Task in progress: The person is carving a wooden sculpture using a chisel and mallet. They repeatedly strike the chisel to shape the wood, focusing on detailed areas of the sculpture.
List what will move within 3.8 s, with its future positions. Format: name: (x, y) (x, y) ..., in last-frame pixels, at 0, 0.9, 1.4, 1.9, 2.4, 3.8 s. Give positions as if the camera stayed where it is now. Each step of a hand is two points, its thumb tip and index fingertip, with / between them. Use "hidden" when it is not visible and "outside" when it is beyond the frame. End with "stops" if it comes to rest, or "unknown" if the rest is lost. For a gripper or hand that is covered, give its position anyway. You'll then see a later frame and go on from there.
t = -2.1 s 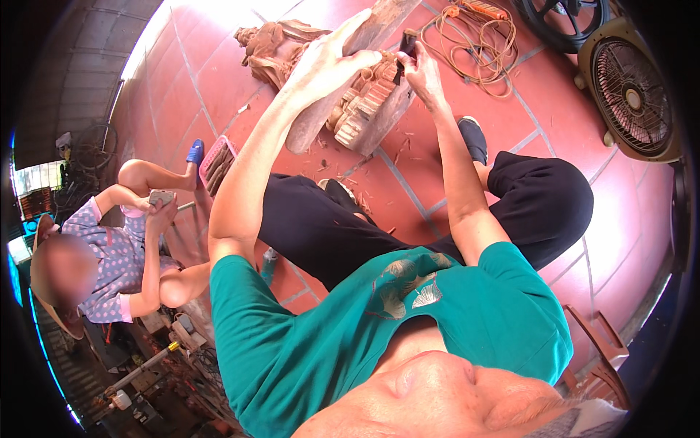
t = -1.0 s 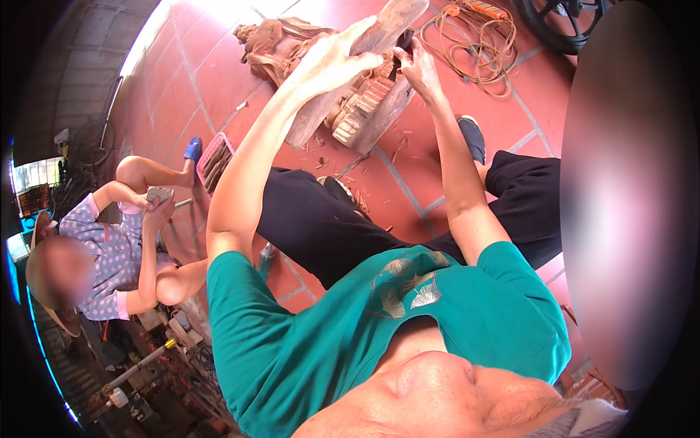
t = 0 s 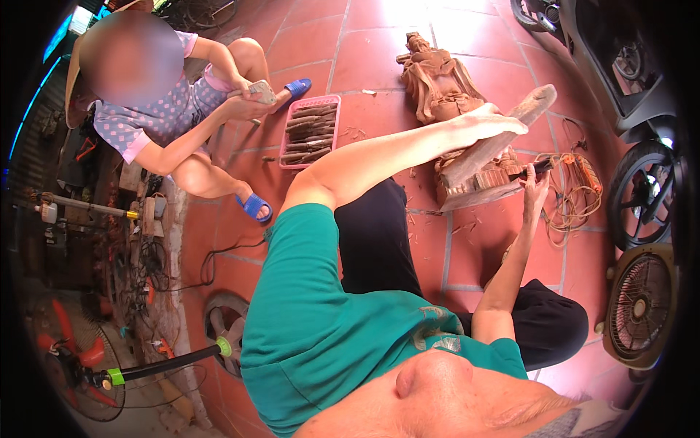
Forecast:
long wooden mallet stick: (501, 136) (487, 126) (486, 124) (479, 121) (483, 121) (453, 129)
dark-handled chisel: (532, 171) (531, 169) (533, 169) (596, 177) (524, 163) (555, 120)
left hand: (524, 130)/(511, 140) (507, 116)/(501, 125) (507, 113)/(501, 122) (498, 109)/(496, 118) (501, 111)/(496, 118) (474, 113)/(470, 125)
right hand: (531, 163)/(535, 161) (530, 163)/(534, 159) (528, 165)/(533, 161) (587, 163)/(593, 166) (522, 150)/(524, 157) (544, 123)/(544, 110)

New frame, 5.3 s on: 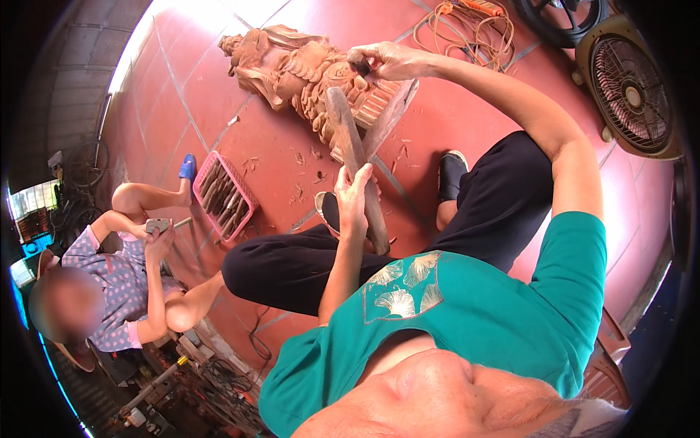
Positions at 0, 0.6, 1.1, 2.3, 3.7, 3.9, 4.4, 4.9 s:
long wooden mallet stick: (357, 166) (351, 163) (345, 148) (331, 160) (333, 161) (335, 164) (335, 163) (321, 158)
dark-handled chisel: (362, 69) (357, 83) (353, 85) (349, 86) (344, 103) (344, 94) (349, 94) (349, 97)
left hand: (368, 164)/(365, 167) (362, 163)/(355, 160) (359, 157)/(346, 152) (350, 164)/(341, 163) (351, 159)/(344, 160) (353, 161)/(345, 160) stops
right hand: (367, 72)/(357, 69) (363, 95)/(338, 86) (365, 101)/(342, 92) (361, 102)/(339, 92) (356, 110)/(336, 101) (359, 107)/(334, 100) (367, 109)/(339, 100) (365, 108)/(340, 99)

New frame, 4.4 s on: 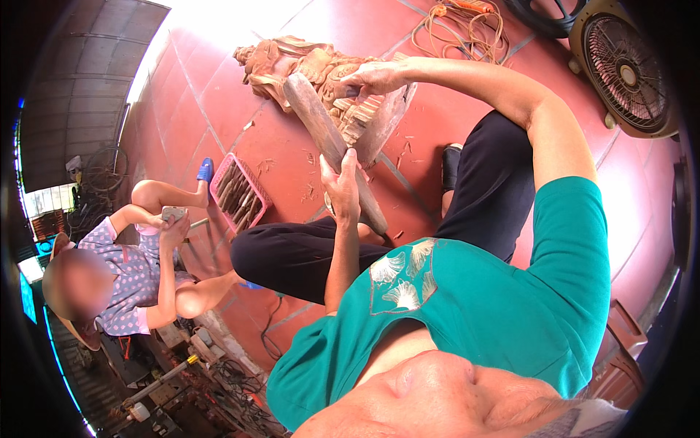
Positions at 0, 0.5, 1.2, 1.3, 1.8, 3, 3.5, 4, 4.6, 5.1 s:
dark-handled chisel: (349, 91) (349, 94) (350, 101) (350, 107) (354, 80) (355, 64) (346, 71) (350, 83) (352, 84) (339, 81)
right hand: (366, 103)/(340, 97) (365, 103)/(341, 96) (363, 106)/(347, 100) (362, 111)/(348, 105) (366, 84)/(336, 79) (360, 74)/(348, 64) (352, 77)/(333, 62) (359, 91)/(335, 79) (359, 93)/(336, 86) (345, 90)/(336, 80)

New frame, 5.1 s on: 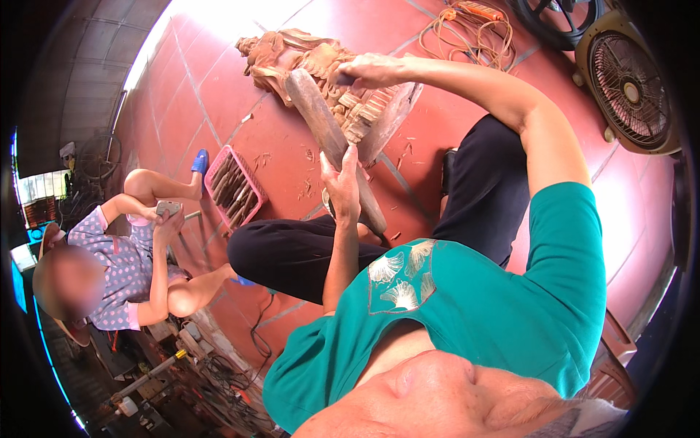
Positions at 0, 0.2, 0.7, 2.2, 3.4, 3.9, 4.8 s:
long wooden mallet stick: (336, 149) (337, 149) (344, 144) (337, 71) (336, 65) (346, 66) (353, 61)
dark-handled chisel: (346, 79) (366, 54) (386, 51) (384, 55) (393, 56) (393, 56) (389, 62)
left hand: (352, 147)/(346, 146) (352, 146)/(346, 147) (361, 146)/(355, 147) (361, 53)/(347, 26) (365, 45)/(350, 10) (376, 53)/(357, 19) (380, 51)/(368, 10)
right hand: (352, 88)/(343, 78) (355, 63)/(352, 42) (369, 47)/(381, 41) (370, 56)/(384, 53) (382, 55)/(393, 57) (380, 55)/(390, 56) (376, 59)/(388, 58)

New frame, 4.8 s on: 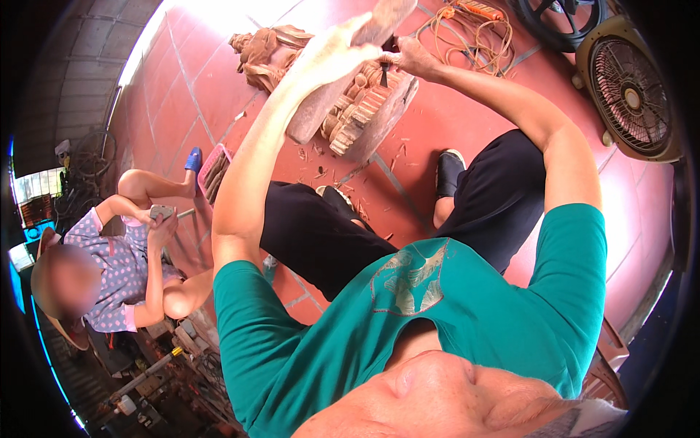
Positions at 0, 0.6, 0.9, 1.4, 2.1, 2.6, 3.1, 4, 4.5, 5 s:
long wooden mallet stick: (348, 61) (347, 60) (346, 54) (338, 61) (340, 69) (340, 68) (343, 64) (349, 72) (309, 85) (297, 113)
dark-handled chisel: (386, 60) (387, 63) (388, 56) (397, 57) (401, 59) (403, 58) (401, 60) (406, 59) (400, 59) (391, 56)
left hand: (377, 52)/(366, 9) (378, 55)/(371, 17) (384, 38)/(370, 2) (366, 49)/(351, 13) (371, 56)/(360, 25) (375, 53)/(362, 21) (383, 47)/(372, 10) (375, 62)/(366, 26) (316, 52)/(326, 53) (295, 78)/(316, 78)
right hand: (373, 57)/(386, 56) (374, 61)/(389, 55) (377, 58)/(393, 58) (386, 52)/(393, 57) (390, 57)/(397, 58) (393, 56)/(401, 58) (390, 59)/(399, 59) (396, 55)/(403, 59) (393, 54)/(398, 60) (382, 67)/(383, 62)

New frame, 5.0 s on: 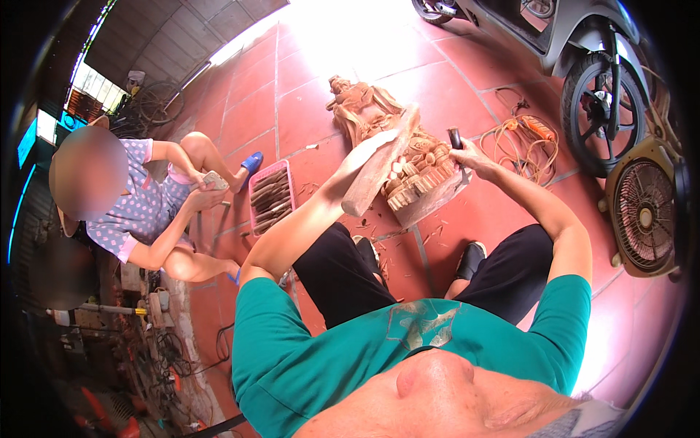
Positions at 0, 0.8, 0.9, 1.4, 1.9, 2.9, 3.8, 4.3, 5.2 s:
long wooden mallet stick: (382, 160) (373, 161) (373, 161) (373, 164) (367, 166) (370, 163) (356, 170) (361, 172) (399, 163)
dark-handled chisel: (457, 147) (443, 162) (443, 161) (440, 158) (432, 164) (438, 158) (460, 125) (460, 129) (458, 147)
left hand: (394, 133)/(405, 140) (384, 136)/(396, 143) (385, 136)/(396, 144) (384, 139)/(396, 148) (382, 133)/(394, 150) (382, 134)/(393, 151) (367, 142)/(378, 156) (374, 149)/(381, 159) (419, 160)/(412, 131)
right hand: (448, 154)/(449, 150) (445, 173)/(442, 164) (445, 173)/(440, 164) (445, 165)/(440, 162) (441, 161)/(432, 160) (443, 168)/(436, 157) (450, 131)/(456, 130) (452, 120)/(456, 121) (453, 141)/(454, 137)

